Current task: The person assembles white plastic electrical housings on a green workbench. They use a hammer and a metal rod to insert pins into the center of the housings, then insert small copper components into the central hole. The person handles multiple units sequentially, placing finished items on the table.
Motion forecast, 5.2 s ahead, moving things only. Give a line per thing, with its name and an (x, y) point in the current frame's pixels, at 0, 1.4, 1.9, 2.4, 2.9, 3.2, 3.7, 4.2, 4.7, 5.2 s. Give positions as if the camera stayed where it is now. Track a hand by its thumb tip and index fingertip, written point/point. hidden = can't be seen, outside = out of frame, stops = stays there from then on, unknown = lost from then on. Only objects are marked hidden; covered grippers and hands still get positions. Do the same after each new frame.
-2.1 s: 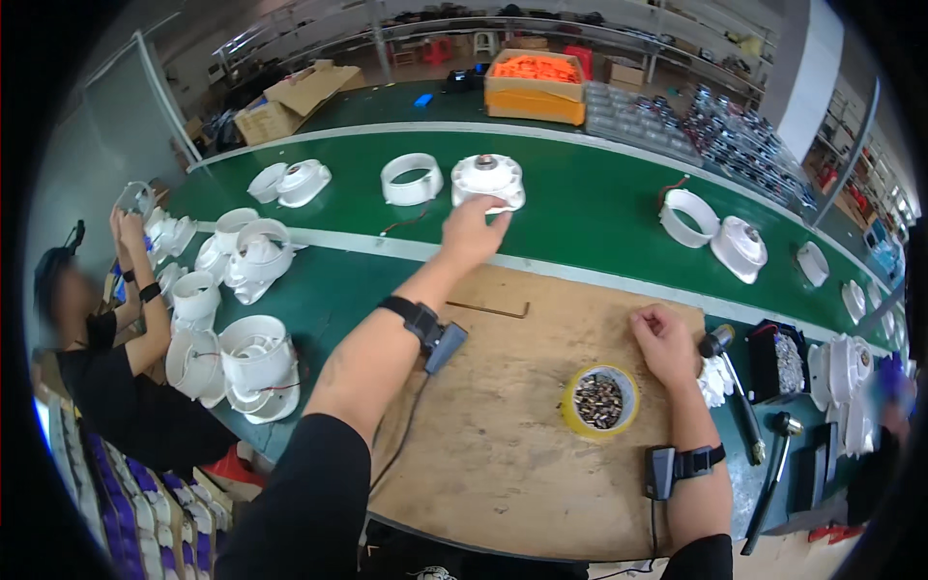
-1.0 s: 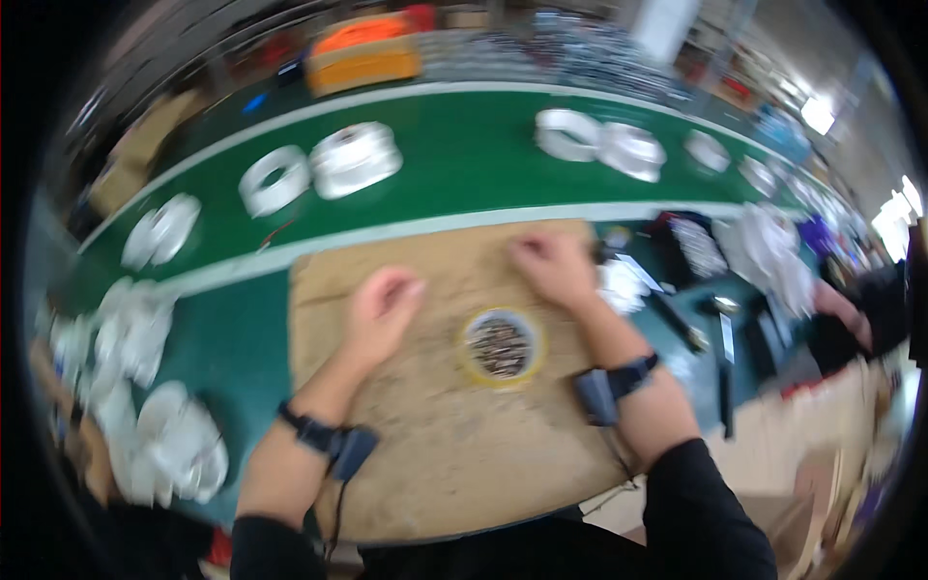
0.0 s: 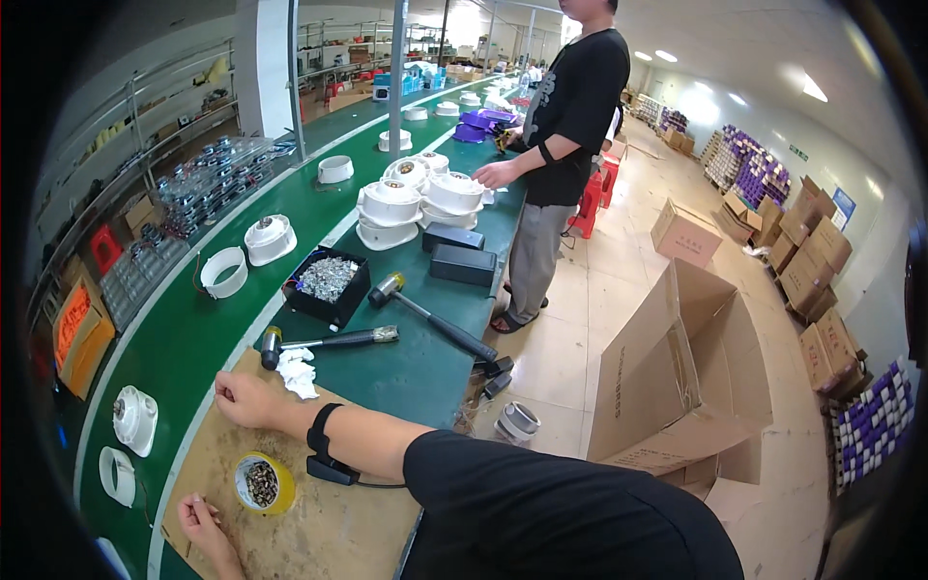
white plastic housing with copper core: hidden hidden hidden hidden hidden hidden (110, 523) (116, 506) (118, 489) (151, 503)
left hand: (193, 495)/(199, 498) (204, 517)/(211, 522) (205, 517)/(210, 523) (206, 509)/(213, 516) (216, 498)/(221, 505) (203, 497)/(209, 501) (130, 519)/(120, 530) (137, 510)/(129, 526) (164, 516)/(150, 530) (210, 523)/(196, 529)
right hand: (221, 396)/(225, 394) (219, 397)/(234, 406) (218, 402)/(234, 406) (224, 400)/(237, 406) (241, 391)/(250, 397) (233, 387)/(245, 395) (231, 391)/(241, 397) (230, 395)/(243, 400) (225, 397)/(238, 401) (191, 478)/(176, 455)

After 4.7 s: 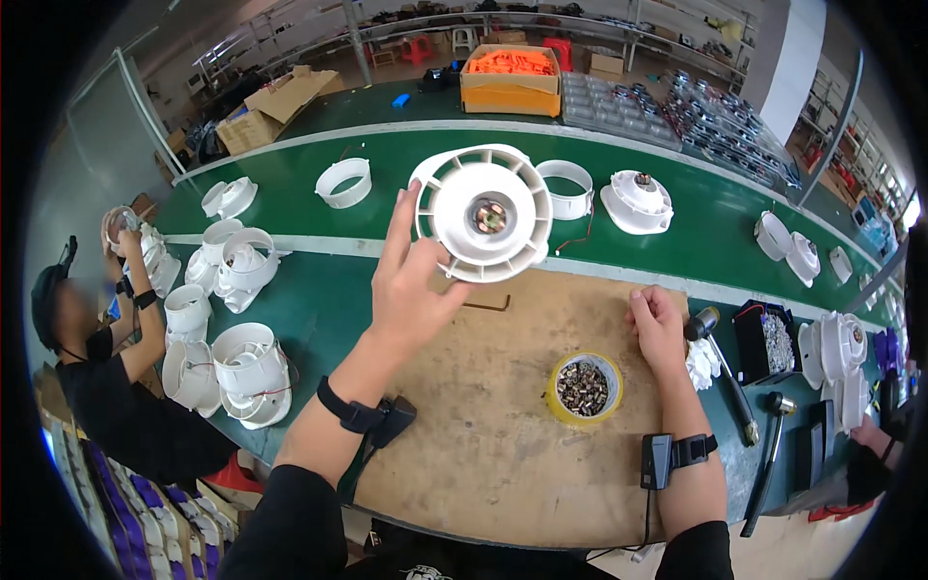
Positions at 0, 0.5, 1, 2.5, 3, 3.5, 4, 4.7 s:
white plastic housing with copper core: (483, 213) (529, 291) (532, 299) (538, 316) (533, 310) (497, 225) (491, 186) (544, 194)
left hand: (470, 272)/(440, 260) (513, 347)/(502, 339) (517, 357)/(523, 349) (512, 375)/(512, 356) (518, 371)/(504, 343) (495, 258)/(464, 242) (475, 209)/(463, 192) (422, 253)/(415, 181)
right hand: (633, 293)/(634, 308) (581, 326)/(597, 296) (576, 345)/(591, 313) (574, 349)/(592, 328) (593, 335)/(608, 306) (631, 293)/(635, 286) (620, 307)/(623, 305) (638, 283)/(625, 301)

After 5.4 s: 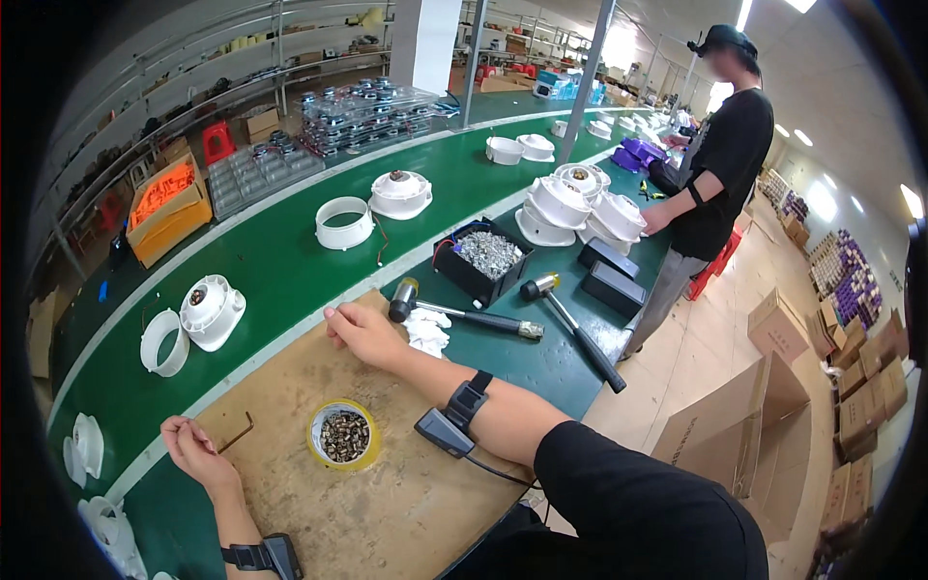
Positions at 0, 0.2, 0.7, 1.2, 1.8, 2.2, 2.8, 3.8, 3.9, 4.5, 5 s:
white plastic housing with copper core: (88, 444) (88, 444) (88, 444) (88, 444) (88, 444) (88, 444) (88, 444) (106, 420) (107, 420) (111, 416) (102, 427)
left hand: (183, 422)/(186, 420) (193, 421)/(196, 420) (198, 421)/(200, 420) (202, 419)/(203, 419) (202, 418)/(204, 417) (201, 418)/(203, 416) (201, 419)/(203, 416) (134, 431)/(114, 428) (131, 432)/(110, 428) (146, 422)/(127, 421) (139, 407)/(133, 426)

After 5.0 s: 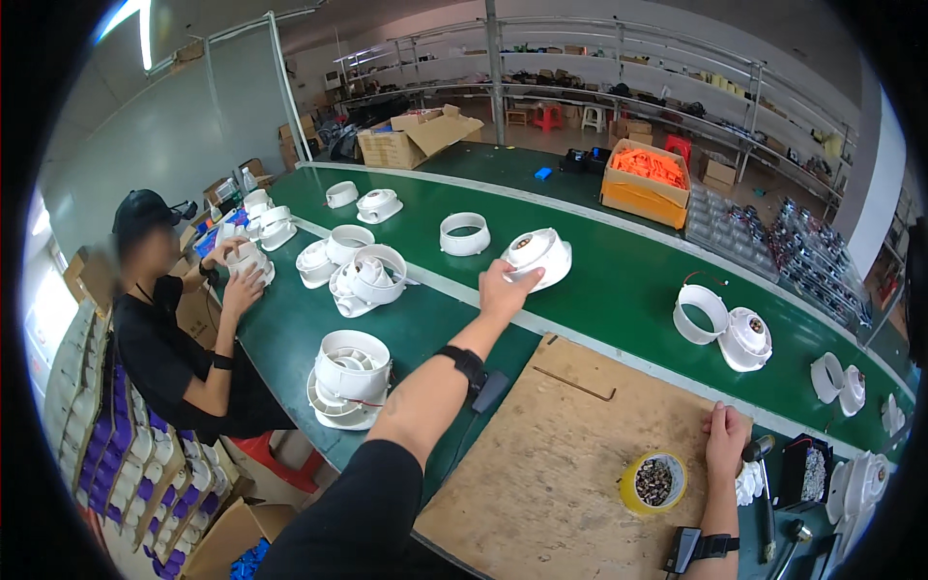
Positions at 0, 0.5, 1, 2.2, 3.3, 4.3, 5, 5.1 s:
white plastic housing with copper core: (536, 260) (599, 291) (708, 368) (701, 399) (710, 445) (660, 456) (659, 450) (660, 448)
left hand: (538, 274)/(512, 272) (593, 325)/(556, 303) (631, 407)/(615, 383) (633, 446)/(630, 422) (606, 474)/(610, 431) (589, 488)/(602, 441) stops
right hand: (719, 402)/(710, 422) (726, 407)/(714, 425) (714, 399)/(718, 398) (673, 443)/(691, 428) (669, 467)/(684, 447) (662, 484)/(676, 459) (661, 482)/(681, 455) (661, 483)/(683, 456)

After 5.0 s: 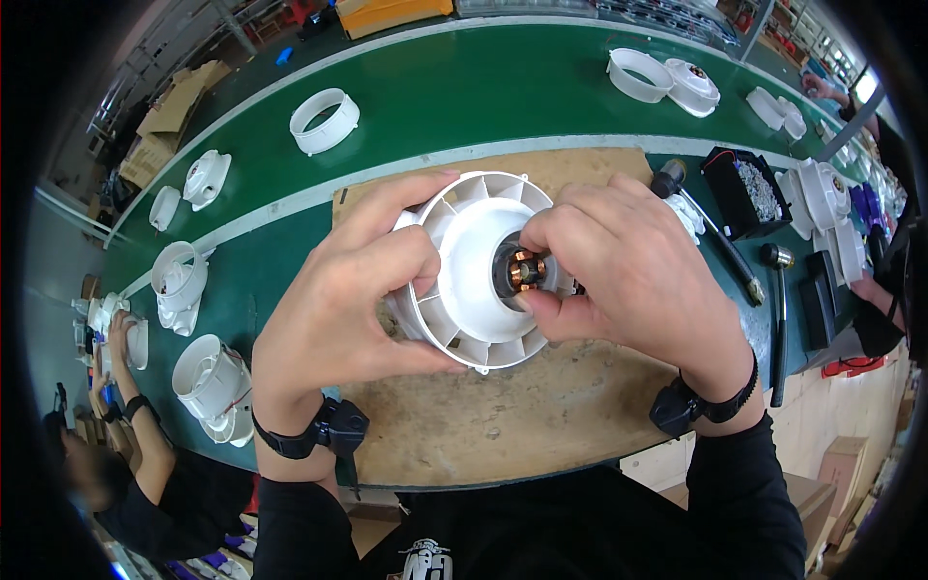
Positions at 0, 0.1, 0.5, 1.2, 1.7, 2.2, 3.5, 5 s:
white plastic housing with copper core: (478, 270) (478, 267) (477, 258) (480, 109) (469, 73) (616, 93) stops
white plastic housing with copper core: (206, 178) (206, 178) (206, 178) (206, 178) (206, 178) (206, 178) (248, 148) (568, 265)
left hand: (453, 349)/(408, 291) (453, 347)/(408, 289) (456, 344)/(412, 286) (470, 190)/(418, 149) (453, 115)/(438, 99) (351, 136)/(345, 133) (278, 171)/(264, 151) (506, 195)/(512, 242)
right hand: (545, 292)/(542, 246) (546, 292)/(544, 245) (549, 282)/(550, 242) (624, 121)/(631, 126) (583, 151)/(586, 164) (600, 143)/(605, 158) (588, 152)/(599, 175) (615, 208)/(612, 239)

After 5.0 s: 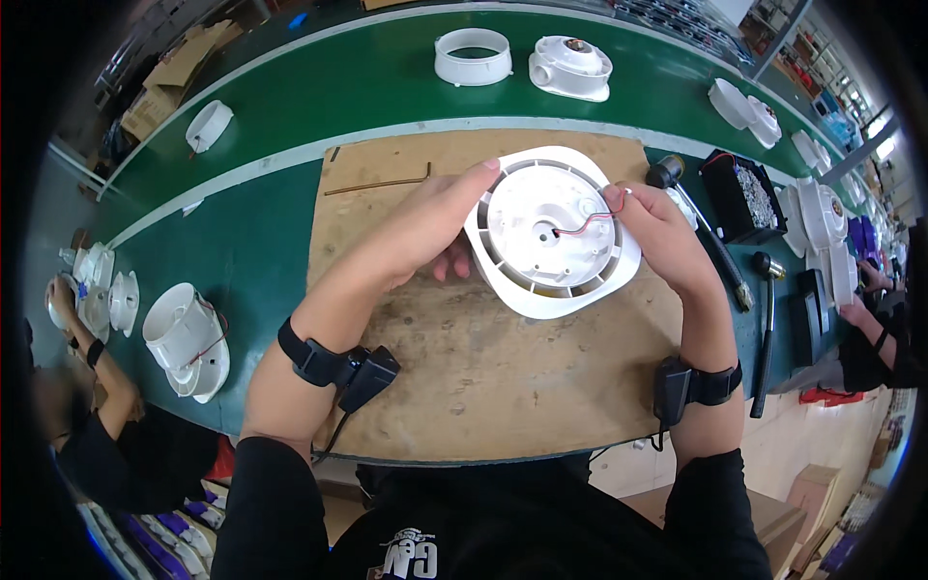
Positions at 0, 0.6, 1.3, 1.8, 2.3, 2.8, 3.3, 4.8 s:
L-shaped metal rod: (381, 184) (409, 128) (541, 160) (557, 175) (578, 174) (576, 185) (580, 174) (571, 188)
mallet with yellow and black head and metal-tipped handle: (706, 229) (698, 213) (702, 220) (705, 215) (855, 136) (727, 227) (896, 181) (720, 212)
left hand: (496, 159)/(498, 212) (421, 94)/(420, 83) (542, 131)/(547, 123) (561, 165)/(563, 158) (580, 184)/(583, 180) (576, 183)/(578, 180) (576, 181)/(582, 181) (581, 188)/(576, 197)
right hand: (609, 189)/(603, 222) (695, 192)/(702, 201) (693, 211)/(702, 217) (710, 231)/(718, 224) (837, 190)/(802, 216) (765, 252)/(769, 277) (862, 240)/(824, 265) (720, 230)/(726, 267)

